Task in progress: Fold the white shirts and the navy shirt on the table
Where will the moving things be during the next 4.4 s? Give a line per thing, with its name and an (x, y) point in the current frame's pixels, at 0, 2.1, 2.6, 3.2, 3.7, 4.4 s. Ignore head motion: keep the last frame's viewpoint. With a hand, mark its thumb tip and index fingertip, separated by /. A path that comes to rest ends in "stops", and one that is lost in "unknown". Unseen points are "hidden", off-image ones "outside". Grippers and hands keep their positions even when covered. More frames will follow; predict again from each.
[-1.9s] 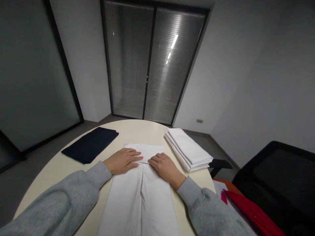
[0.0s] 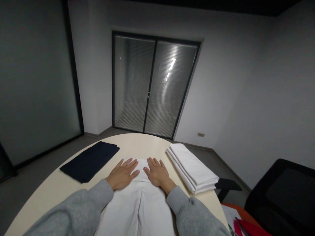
white shirt: (140, 203) outside (137, 231) (135, 226) (134, 225) (133, 223)
left hand: (139, 173)/(139, 164) outside outside/(100, 208) outside/(110, 231) outside/(110, 235) (130, 235)/(139, 212)
right hand: (145, 168)/(147, 159) outside (174, 224)/(164, 231) (170, 232)/(172, 205) outside/(161, 224) outside/(134, 212)

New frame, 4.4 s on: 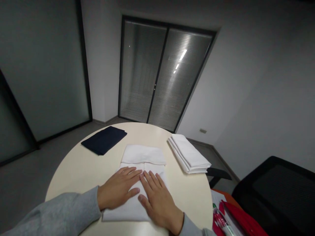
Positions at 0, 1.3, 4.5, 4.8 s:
white shirt: (139, 184) (142, 183) (131, 194) (128, 197)
left hand: (138, 190)/(144, 178) (131, 151)/(127, 145) unknown
right hand: (141, 198)/(140, 177) (161, 153)/(165, 153) (140, 214)/(138, 211) (137, 223)/(135, 218)

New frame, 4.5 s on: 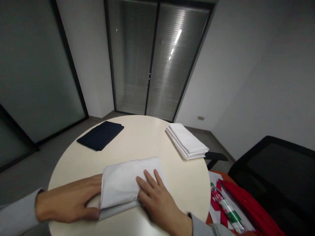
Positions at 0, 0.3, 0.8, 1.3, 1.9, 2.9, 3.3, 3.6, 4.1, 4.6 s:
white shirt: (132, 184) (128, 187) (131, 188) (129, 191) (129, 193) (186, 125) (189, 133) (190, 135) (190, 136) (187, 136)
right hand: (142, 200)/(140, 197) (139, 208)/(137, 204) (132, 197)/(133, 181) (136, 185)/(140, 164) (145, 178)/(145, 167) (191, 123)/(188, 125) (191, 132)/(190, 132) (192, 134)/(192, 134) (194, 135)/(192, 137) (198, 126)/(199, 125)

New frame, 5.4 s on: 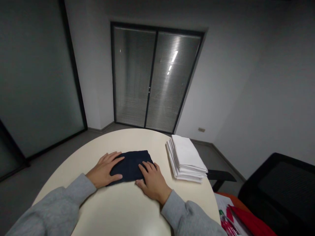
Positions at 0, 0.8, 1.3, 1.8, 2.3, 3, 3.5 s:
navy shirt: (130, 166) (123, 194) (129, 180) (128, 174) (132, 172) (132, 172) (128, 172)
left hand: (122, 176)/(125, 159) (121, 163)/(123, 161) (118, 201)/(127, 185) (132, 145)/(134, 139) (137, 162)/(139, 154) (136, 135)/(139, 131) (125, 157)/(133, 152)
right hand: (136, 182)/(138, 166) (147, 172)/(148, 164) (141, 191)/(142, 173) (130, 212)/(126, 192) (133, 202)/(131, 195) (143, 190)/(140, 180) (140, 180)/(139, 168)

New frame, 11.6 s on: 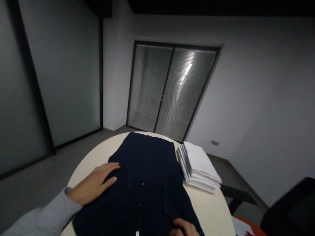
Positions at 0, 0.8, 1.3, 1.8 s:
navy shirt: (140, 187) (135, 201) (134, 199) (136, 197)
left hand: (111, 179)/(116, 171) outside outside/(114, 214) outside

